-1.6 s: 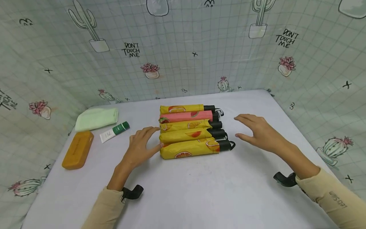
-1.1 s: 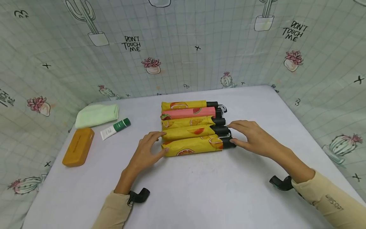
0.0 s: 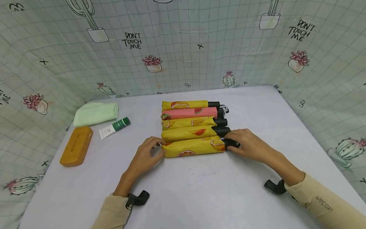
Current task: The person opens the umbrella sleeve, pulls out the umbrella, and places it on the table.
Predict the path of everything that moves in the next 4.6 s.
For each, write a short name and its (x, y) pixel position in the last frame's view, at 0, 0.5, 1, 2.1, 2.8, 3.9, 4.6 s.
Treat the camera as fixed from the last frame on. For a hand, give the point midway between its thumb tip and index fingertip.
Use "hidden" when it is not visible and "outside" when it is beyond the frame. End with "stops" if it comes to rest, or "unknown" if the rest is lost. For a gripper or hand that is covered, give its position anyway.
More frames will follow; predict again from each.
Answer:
black and yellow folding umbrella: (229, 144) (230, 145) (232, 144) (238, 144) (243, 143) (249, 143) (253, 143)
right hand: (227, 142) (227, 145) (232, 144) (250, 143) (260, 143) (274, 144) (279, 144)

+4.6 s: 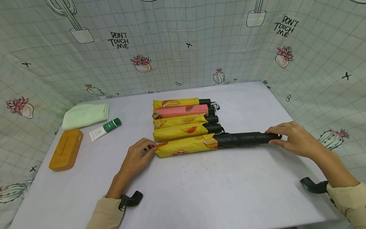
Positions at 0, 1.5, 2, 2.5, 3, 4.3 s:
black and yellow folding umbrella: (243, 139) (251, 139) (255, 138) (256, 139) (256, 139) (245, 138)
left hand: (158, 147) (159, 147) (159, 147) (159, 148) (159, 147) (157, 134)
right hand: (268, 139) (279, 138) (284, 137) (285, 137) (283, 138) (273, 127)

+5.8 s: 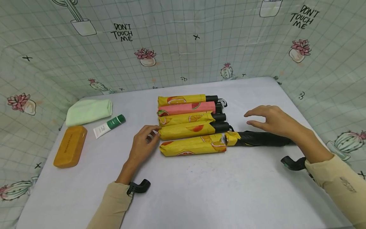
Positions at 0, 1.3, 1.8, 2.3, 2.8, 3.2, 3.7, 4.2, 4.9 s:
black and yellow folding umbrella: (220, 127) (218, 127) (218, 128) (219, 127) (220, 127) (221, 126) (221, 125) (223, 124) (228, 123)
right hand: (247, 121) (222, 127) (219, 127) (219, 127) (220, 127) (222, 126) (224, 125) (226, 124) (231, 125)

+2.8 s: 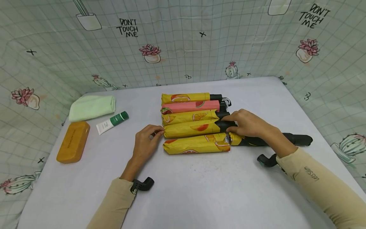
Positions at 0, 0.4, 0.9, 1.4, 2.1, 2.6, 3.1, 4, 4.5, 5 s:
black and yellow folding umbrella: (224, 126) (225, 125) (226, 124) (227, 124) (233, 123) (229, 123) (228, 123) (229, 119) (234, 119) (238, 119)
right hand: (224, 126) (227, 125) (228, 124) (231, 124) (236, 124) (232, 124) (230, 124) (235, 119) (244, 118) (251, 118)

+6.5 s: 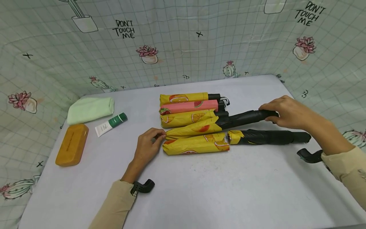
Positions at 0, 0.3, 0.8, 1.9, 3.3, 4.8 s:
black and yellow folding umbrella: (245, 118) (248, 118) (251, 119) (259, 119) (264, 122) (260, 116)
left hand: (167, 135) (168, 135) (168, 135) (168, 135) (168, 135) (167, 117)
right hand: (263, 116) (266, 116) (270, 116) (281, 116) (286, 120) (241, 110)

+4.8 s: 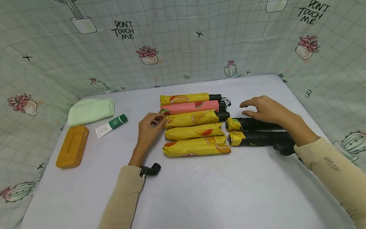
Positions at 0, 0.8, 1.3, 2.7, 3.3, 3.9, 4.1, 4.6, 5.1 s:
black and yellow folding umbrella: (222, 115) (222, 115) (222, 114) (225, 111) (227, 111) (230, 110) (231, 111) (233, 110) (234, 109)
right hand: (242, 111) (219, 117) (219, 117) (228, 112) (231, 111) (237, 111) (237, 110) (242, 110) (245, 108)

